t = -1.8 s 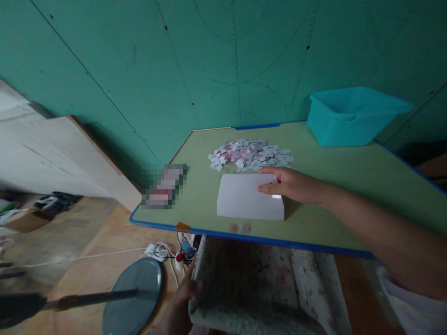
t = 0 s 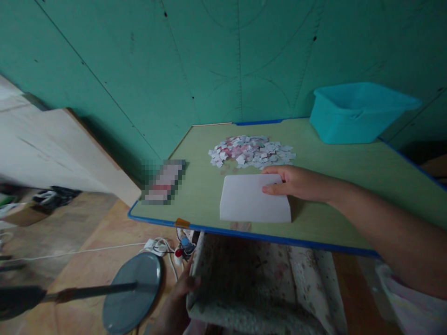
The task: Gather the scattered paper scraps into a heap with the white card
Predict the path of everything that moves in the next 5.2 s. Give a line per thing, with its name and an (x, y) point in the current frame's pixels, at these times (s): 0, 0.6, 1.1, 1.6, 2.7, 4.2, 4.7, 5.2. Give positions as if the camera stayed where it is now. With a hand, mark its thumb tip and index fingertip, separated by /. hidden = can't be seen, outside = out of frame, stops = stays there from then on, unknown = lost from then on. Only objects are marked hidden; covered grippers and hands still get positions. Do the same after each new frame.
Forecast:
white card: (255, 198) (253, 206) (264, 155) (255, 162) (252, 167) (232, 210) (273, 206) (261, 203)
pair of pinkish paper scraps: (241, 226) (242, 236) hidden hidden hidden hidden hidden hidden
single pinkish paper scrap: (226, 170) (226, 170) (226, 170) (226, 170) (226, 170) hidden hidden (261, 222)
left hand: (201, 279)/(207, 253) (200, 279)/(207, 253) (201, 281)/(203, 249) (200, 280)/(201, 249) (200, 279)/(202, 251) (199, 276)/(200, 245) unknown
right hand: (264, 191)/(259, 188) (263, 199)/(259, 195) (274, 152)/(273, 148) (267, 167)/(259, 159) (262, 169)/(254, 163) (259, 196)/(241, 204) (294, 183)/(277, 194) (288, 185)/(271, 195)

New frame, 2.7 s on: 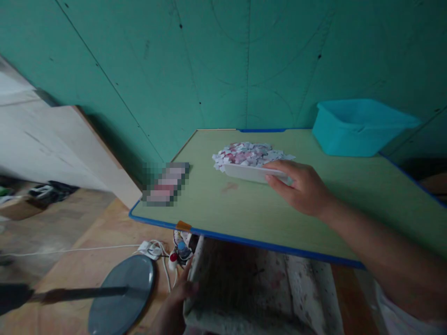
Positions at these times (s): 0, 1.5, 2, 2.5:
white card: (257, 174) (235, 215) (276, 214) (264, 210)
single pinkish paper scrap: (230, 187) hidden hidden (264, 229)
right hand: (267, 177)/(258, 170) (262, 203)/(244, 210) (297, 192)/(280, 202) (291, 194)/(275, 203)

